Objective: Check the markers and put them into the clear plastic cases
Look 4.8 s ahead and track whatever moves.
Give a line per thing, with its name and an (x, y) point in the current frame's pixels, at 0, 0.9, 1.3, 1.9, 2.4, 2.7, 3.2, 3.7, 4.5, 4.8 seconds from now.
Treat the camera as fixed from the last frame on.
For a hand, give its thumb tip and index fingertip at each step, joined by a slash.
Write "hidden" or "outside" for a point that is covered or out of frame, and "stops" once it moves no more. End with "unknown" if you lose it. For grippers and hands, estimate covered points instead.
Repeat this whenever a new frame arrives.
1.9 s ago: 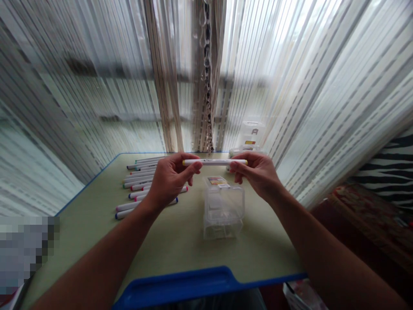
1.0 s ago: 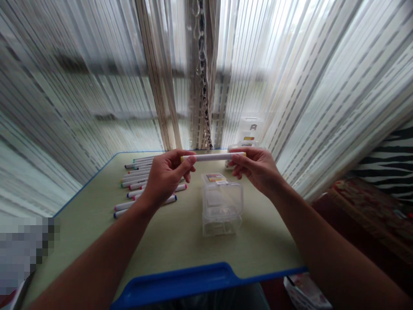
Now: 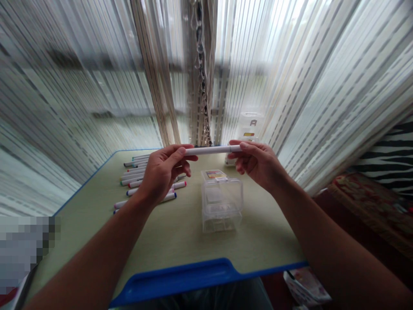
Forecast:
white marker with yellow ends: (212, 150) (213, 157) (213, 153) (214, 154) (213, 158) (213, 154) stops
left hand: (189, 150)/(194, 148) (202, 161)/(197, 159) (191, 152)/(195, 151) (195, 157)/(197, 154) (202, 163)/(197, 161) (198, 157)/(197, 155) (189, 150)/(194, 149) (197, 158)/(197, 152) (197, 153)/(197, 153) (195, 153)/(197, 153)
right hand: (240, 144)/(230, 144) (227, 157)/(230, 156) (236, 147)/(231, 148) (232, 152)/(230, 150) (226, 158)/(229, 157) (231, 151)/(229, 151) (242, 147)/(231, 144) (233, 152)/(230, 149) stops

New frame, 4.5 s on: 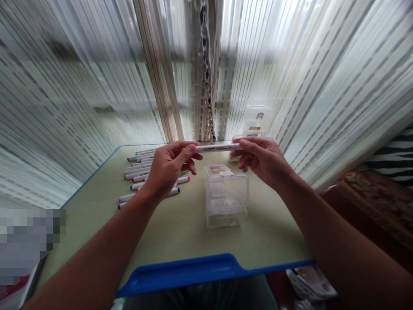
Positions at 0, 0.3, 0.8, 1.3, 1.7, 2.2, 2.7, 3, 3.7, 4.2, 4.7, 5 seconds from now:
white marker with yellow ends: (217, 147) (217, 147) (217, 151) (216, 145) (217, 143) (214, 147) (217, 153) (224, 154) (218, 149) (219, 149) (214, 145) (220, 143)
left hand: (200, 147)/(201, 147) (199, 147)/(200, 147) (206, 156)/(202, 154) (197, 147)/(199, 144) (192, 142)/(196, 139) (205, 156)/(203, 141) (214, 163)/(216, 139) (222, 169)/(224, 149) (217, 158)/(215, 142) (211, 150)/(215, 137) (203, 146)/(201, 138) (196, 148)/(194, 144)
right hand: (239, 142)/(233, 144) (239, 142)/(233, 142) (232, 152)/(231, 149) (241, 142)/(234, 141) (246, 143)/(234, 141) (232, 152)/(229, 147) (229, 161)/(229, 149) (228, 163)/(230, 151) (226, 165)/(229, 155) (226, 165)/(228, 157) (231, 160)/(233, 149) (238, 148)/(241, 139)

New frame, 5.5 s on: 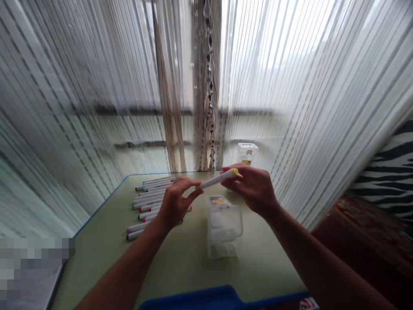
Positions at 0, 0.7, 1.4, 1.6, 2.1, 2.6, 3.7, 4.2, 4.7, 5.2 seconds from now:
white marker with yellow ends: (217, 179) (215, 180) (213, 185) (212, 186) (211, 187) (211, 188) (211, 189) (211, 189) (215, 183) (214, 183)
right hand: (221, 184)/(223, 173) (214, 185)/(216, 174) (213, 193)/(213, 183) (212, 195)/(211, 183) (212, 197)/(210, 183) (212, 198)/(210, 185) (212, 200)/(209, 187) (212, 199)/(209, 187) (216, 191)/(216, 178) (217, 190)/(215, 178)

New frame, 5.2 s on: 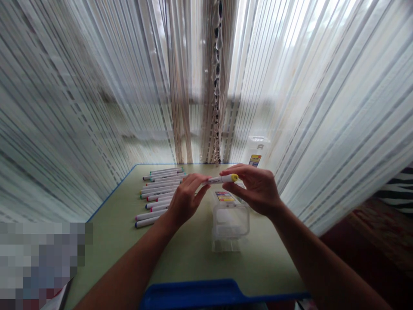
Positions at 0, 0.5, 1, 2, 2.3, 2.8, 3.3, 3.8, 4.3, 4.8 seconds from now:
white marker with yellow ends: (221, 179) (224, 180) (224, 183) (217, 190) (217, 189) (219, 186) (228, 188) (229, 187) (259, 193) (245, 207)
right hand: (224, 188)/(223, 175) (230, 188)/(228, 175) (228, 193)/(227, 181) (217, 198)/(212, 189) (217, 199)/(213, 189) (222, 196)/(217, 181) (238, 197)/(233, 189) (244, 199)/(240, 191) (277, 211)/(272, 202) unknown

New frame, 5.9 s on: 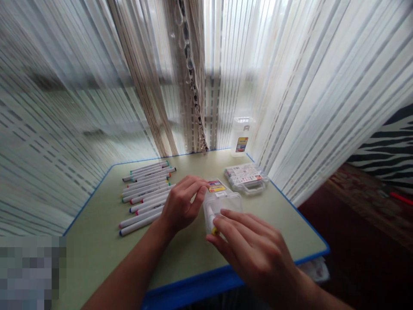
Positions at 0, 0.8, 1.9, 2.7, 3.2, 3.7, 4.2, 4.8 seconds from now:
white marker with blue ends: (142, 224) (142, 224) (165, 211) (177, 172) (200, 166) (209, 156) (203, 159) (205, 160)
left hand: (204, 189)/(211, 190) (204, 189)/(211, 191) (165, 220)/(165, 215) (189, 176)/(186, 172) (202, 169)/(201, 164) (198, 170)/(199, 165) (186, 160)/(189, 160) (193, 167)/(191, 162)
right hand: (212, 237)/(212, 230) (209, 228)/(210, 220) (232, 162)/(230, 168) (229, 161)/(227, 169) (203, 175)/(201, 164) (231, 146)/(235, 150) (220, 158)/(218, 159) (218, 163)/(219, 160)

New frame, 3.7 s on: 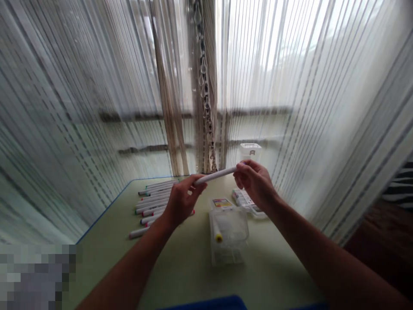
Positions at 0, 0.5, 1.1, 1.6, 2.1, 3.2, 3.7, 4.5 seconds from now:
white marker with blue ends: (217, 174) (208, 180) (209, 181) (209, 183) (209, 181) (209, 185) stops
left hand: (207, 185)/(208, 181) (198, 176)/(200, 177) (203, 182)/(202, 178) (205, 184)/(203, 181) (198, 178)/(200, 177) (206, 184)/(202, 182) (200, 178)/(200, 178) (203, 183)/(202, 183)
right hand: (236, 164)/(241, 169) (227, 175)/(226, 177) (226, 179)/(227, 178) (224, 181)/(228, 180) (229, 175)/(228, 176) (223, 183)/(225, 180) (226, 177)/(225, 177) (225, 180)/(226, 179)

